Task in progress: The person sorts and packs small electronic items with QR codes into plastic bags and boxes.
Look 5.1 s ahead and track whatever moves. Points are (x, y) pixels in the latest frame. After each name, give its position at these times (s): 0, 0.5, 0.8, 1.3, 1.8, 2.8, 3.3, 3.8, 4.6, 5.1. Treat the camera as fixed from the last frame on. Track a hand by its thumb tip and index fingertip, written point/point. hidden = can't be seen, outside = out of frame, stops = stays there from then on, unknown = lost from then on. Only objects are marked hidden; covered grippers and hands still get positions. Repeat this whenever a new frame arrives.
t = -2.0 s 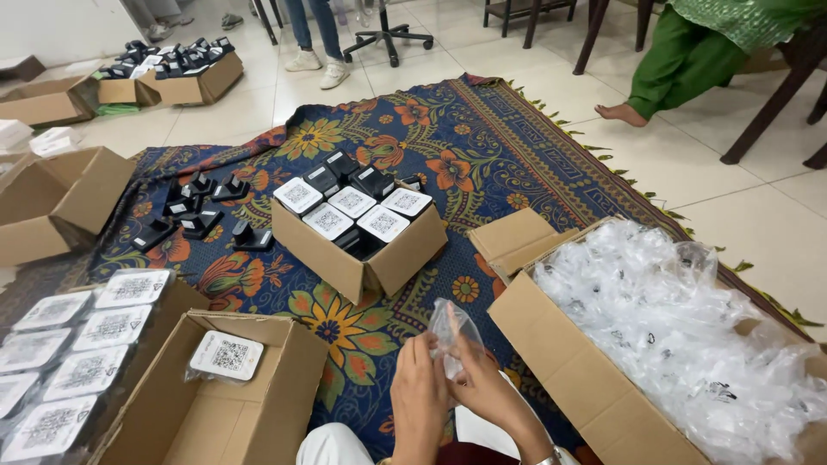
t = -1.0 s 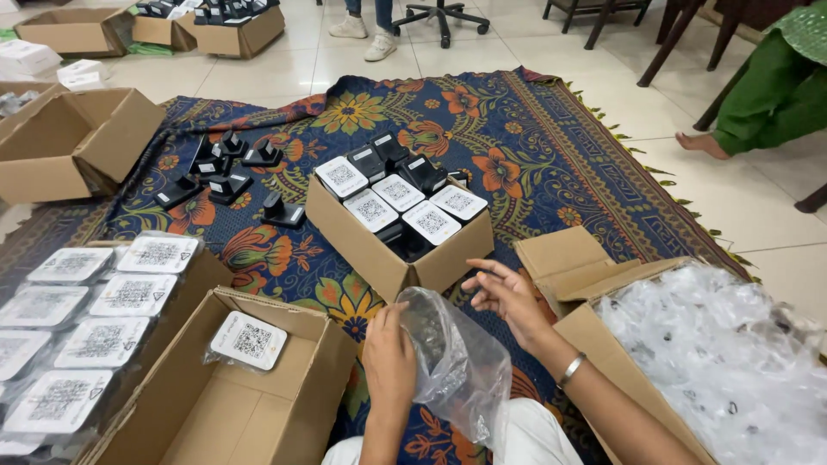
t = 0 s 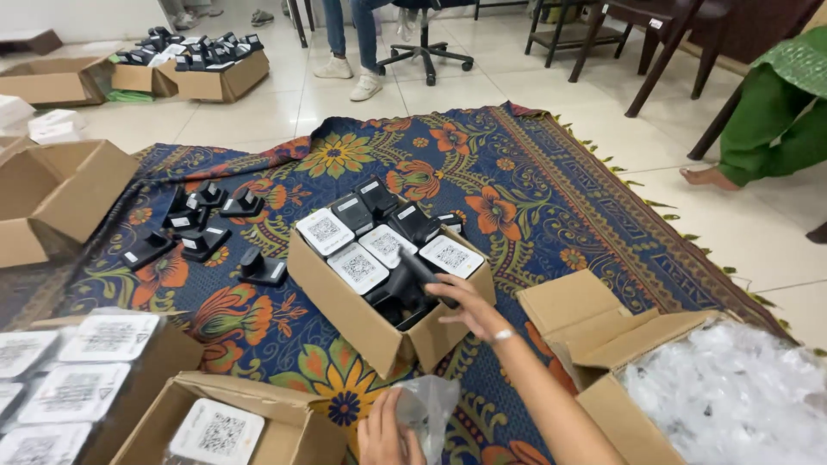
black QR code stand with white face: (416, 276) (618, 437) (615, 420) outside outside outside outside outside outside outside
clear plastic bag: (428, 411) outside outside outside outside outside outside outside outside outside
left hand: (399, 429)/(392, 392) outside/(446, 444) outside/(474, 454) outside outside outside outside outside (370, 430)/(367, 404) outside/(449, 460)
right hand: (438, 289)/(435, 279) (593, 449)/(568, 430) (606, 463)/(583, 426) outside outside outside (430, 458)/(435, 457) outside (516, 450)/(523, 418) outside

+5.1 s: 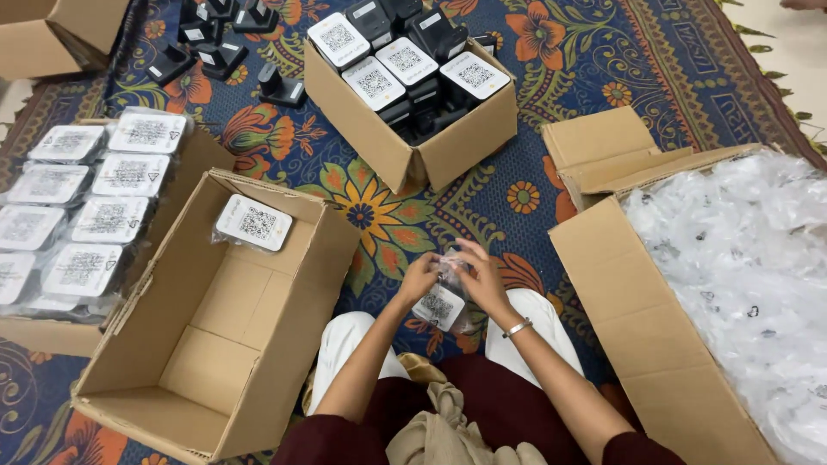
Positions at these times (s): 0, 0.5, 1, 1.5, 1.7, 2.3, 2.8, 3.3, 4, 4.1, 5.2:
black QR code stand with white face: (438, 306) (446, 309) (450, 257) (217, 247) (225, 259) (247, 250) (224, 258) stops
clear plastic bag: (442, 296) (449, 307) (449, 252) (212, 249) (222, 260) (244, 251) (223, 258) stops
clear plastic bag: hidden hidden hidden hidden hidden hidden hidden hidden (659, 260) (583, 254) (474, 292)
left hand: (437, 265)/(439, 258) (457, 299)/(447, 279) (422, 263)/(422, 256) (240, 267)/(234, 258) (243, 269)/(228, 267) (261, 260)/(250, 266) (270, 233)/(238, 223) (546, 263)/(549, 251) (547, 270)/(546, 256) (515, 266)/(508, 250) (427, 270)/(420, 269)
right hand: (454, 264)/(451, 254) (453, 275)/(456, 271) (440, 280)/(447, 256) (264, 298)/(252, 227) (307, 305)/(267, 257) (297, 309)/(249, 264) (280, 304)/(260, 257) (548, 295)/(550, 280) (656, 254)/(672, 244) (612, 261)/(618, 251) (554, 284)/(517, 287)

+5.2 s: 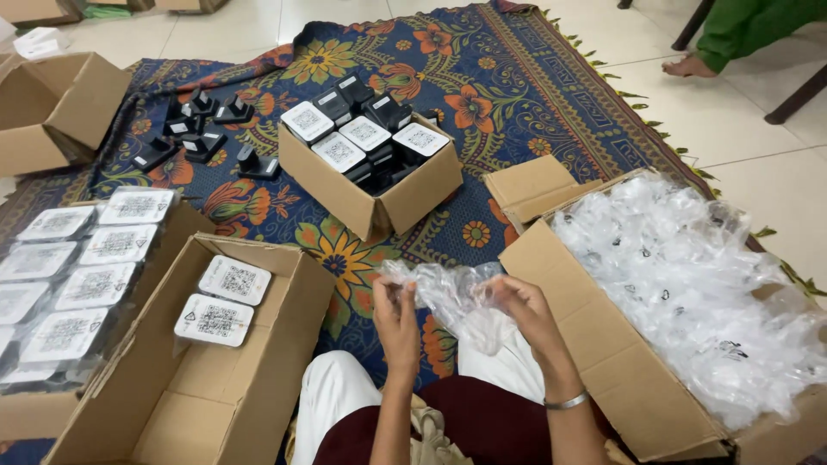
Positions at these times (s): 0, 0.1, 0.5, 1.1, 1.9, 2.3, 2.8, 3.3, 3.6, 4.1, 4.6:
clear plastic bag: (450, 297) (464, 290) (504, 277) (522, 288) (496, 284) (515, 267) (513, 258) (492, 251) (480, 250) (425, 257) (359, 236)
left hand: (407, 282)/(401, 283) (417, 284)/(407, 284) (450, 271)/(443, 267) (469, 310)/(455, 271) (436, 271)/(425, 265) (441, 279)/(432, 262) (465, 248)/(448, 230) (529, 289)/(517, 246) (488, 275)/(489, 256) (381, 254)/(390, 244) (334, 229)/(330, 217)
right hand: (514, 279)/(486, 289) (513, 277)/(502, 286) (554, 287)/(545, 266) (599, 268)/(569, 252) (582, 267)/(548, 253) (591, 263)/(564, 236) (582, 268)/(558, 246) (565, 264)/(515, 237) (538, 252)/(492, 231) (467, 247)/(435, 243) (353, 213)/(362, 179)

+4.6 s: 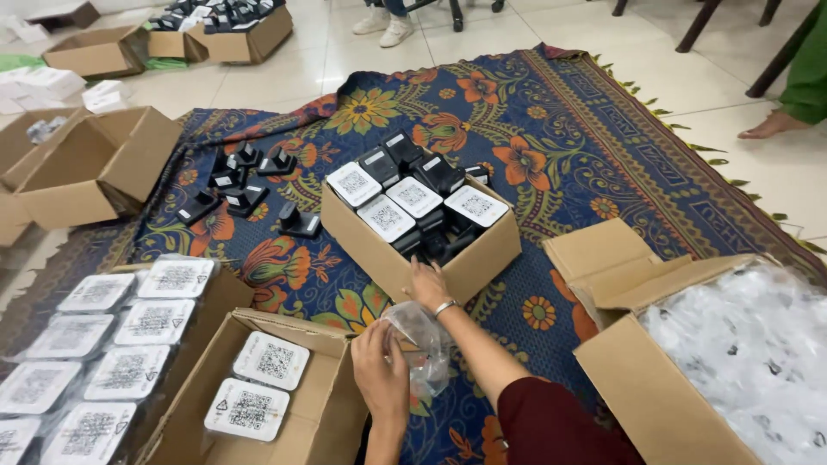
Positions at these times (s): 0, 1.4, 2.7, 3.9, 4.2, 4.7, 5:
black QR code stand with white face: (354, 183) (383, 234) (525, 436) (441, 427) (460, 446) stops
clear plastic bag: (417, 346) (404, 356) (457, 411) (448, 417) (464, 429) (469, 414) (466, 406)
small cardboard box of QR code stands: (421, 232) (455, 275) stops
left hand: (389, 335)/(386, 322) (381, 358)/(374, 344) (474, 434)/(486, 387) (470, 434)/(461, 391) (436, 425)/(455, 390) (420, 362)/(428, 354) (419, 380)/(408, 350)
right hand: (401, 292)/(413, 254) (368, 260)/(372, 207) (557, 422)/(536, 421) (468, 412)/(467, 401) (498, 405)/(477, 403) (535, 398)/(535, 390) (513, 405)/(524, 369)

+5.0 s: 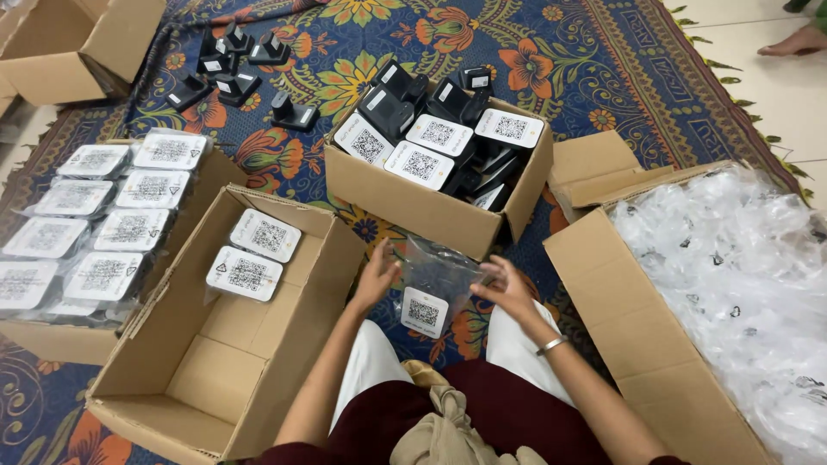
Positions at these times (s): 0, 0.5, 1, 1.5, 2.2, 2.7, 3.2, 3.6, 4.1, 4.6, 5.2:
black QR code stand with white face: (424, 311) (427, 313) (436, 306) (437, 307) (390, 291) (224, 302) (255, 309) (253, 316) (249, 319) (235, 320) (235, 320)
clear plastic bag: (434, 284) (434, 301) (437, 303) (437, 305) (384, 289) (218, 304) (252, 312) (251, 318) (246, 320) (233, 322) (233, 322)
left hand: (396, 264)/(387, 238) (433, 281)/(434, 273) (443, 292)/(434, 262) (446, 299)/(440, 280) (378, 312)/(363, 290) (247, 318)/(225, 312) (276, 315)/(264, 319) (272, 327)/(258, 336) (271, 328)/(236, 344) (427, 226)/(402, 207) (626, 283)/(625, 257)
right hand: (475, 285)/(491, 258) (457, 287)/(449, 282) (437, 277)/(434, 278) (467, 286)/(468, 281) (412, 301)/(416, 247) (320, 322)/(282, 310) (312, 335)/(302, 324) (319, 335)/(307, 325) (322, 338)/(311, 326) (417, 317)/(414, 293) (717, 252)/(731, 226)

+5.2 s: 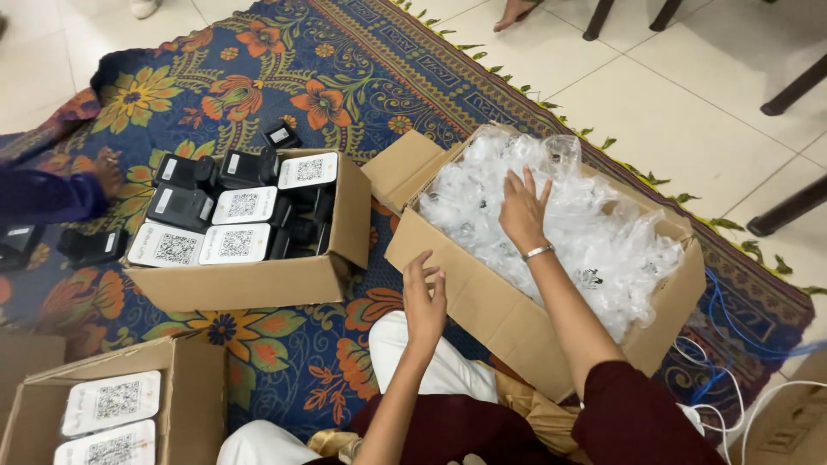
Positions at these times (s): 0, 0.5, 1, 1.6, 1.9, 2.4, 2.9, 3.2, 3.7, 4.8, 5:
black QR code stand with white face: (309, 169) (309, 169) (309, 169) (309, 169) (309, 169) (309, 169) (309, 169) (309, 169) (309, 169) (305, 168) (299, 200)
clear plastic bag: hidden (372, 297) (317, 341) (290, 380) (288, 372) (285, 390) (289, 364) (279, 362) (316, 359) (279, 338) (275, 343)
left hand: (440, 273)/(429, 252) (335, 319)/(337, 306) (240, 373)/(254, 366) (189, 403)/(201, 391) (184, 406)/(199, 395) (194, 401)/(207, 391) (208, 395)/(212, 392) (222, 383)/(181, 387) (298, 360)/(283, 345) (255, 344)/(246, 326) (255, 346)/(253, 331)
right hand: (506, 205)/(503, 180) (403, 274)/(404, 260) (369, 293)/(378, 274) (337, 324)/(339, 277) (345, 329)/(347, 280) (318, 347)/(302, 327) (345, 324)/(333, 294) (342, 316)/(331, 289) (339, 317)/(321, 297) (319, 168)/(324, 172) (320, 215)/(322, 209)

